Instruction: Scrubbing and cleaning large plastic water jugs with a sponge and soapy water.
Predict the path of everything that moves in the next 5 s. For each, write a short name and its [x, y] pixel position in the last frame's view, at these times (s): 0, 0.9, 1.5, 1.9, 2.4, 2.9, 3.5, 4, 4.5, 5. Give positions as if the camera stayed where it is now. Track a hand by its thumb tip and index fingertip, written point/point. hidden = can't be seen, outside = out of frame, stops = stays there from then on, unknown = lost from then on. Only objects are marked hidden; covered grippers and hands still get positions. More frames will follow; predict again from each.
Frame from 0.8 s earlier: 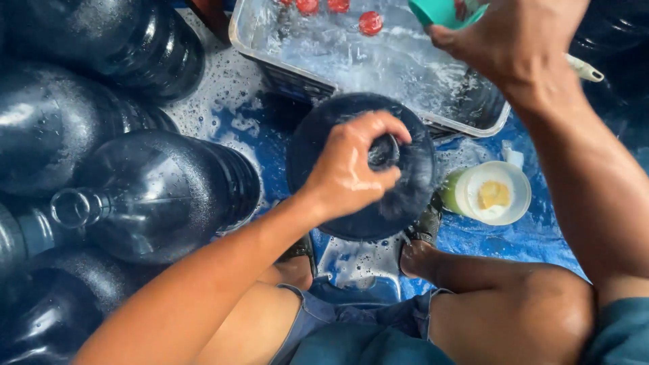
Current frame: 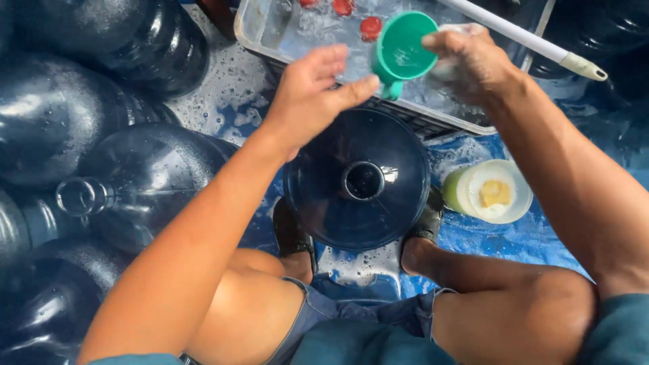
teal plastic cup: [406, 48] [342, 119] [329, 132] [339, 128] [346, 138] [362, 125] [308, 86] [350, 28] [367, 54] [289, 133]
left hand: [369, 93]/[346, 55] [359, 149]/[317, 81] [349, 164]/[309, 75] [359, 163]/[321, 63] [369, 182]/[349, 68] [366, 155]/[379, 58] [329, 130]/[301, 20] [357, 48]/[348, 3] [360, 63]/[368, 40] [307, 150]/[286, 92]
right hand: [439, 44]/[433, 48] [377, 165]/[381, 127] [366, 198]/[396, 150] [332, 191]/[378, 133] [365, 200]/[384, 162] [359, 201]/[375, 165] [358, 206]/[419, 166] [382, 158]/[394, 129] [385, 165]/[399, 135] [386, 201]/[416, 174]

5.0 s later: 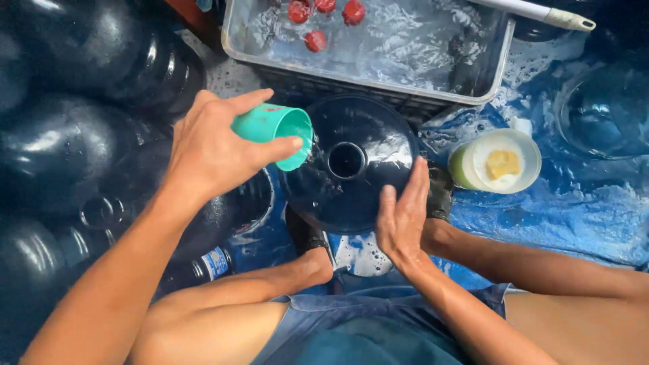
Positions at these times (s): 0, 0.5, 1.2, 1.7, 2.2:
teal plastic cup: [276, 134] [292, 124] [321, 78] [334, 37] [334, 37]
left hand: [294, 148]/[268, 94] [333, 155]/[290, 72] [342, 89]/[308, 35] [360, 206]/[349, 131] [376, 174]/[371, 155]
right hand: [384, 190]/[412, 161] [343, 200]/[394, 164] [379, 164]/[393, 122] [476, 153]/[471, 136] [493, 57]/[506, 23]

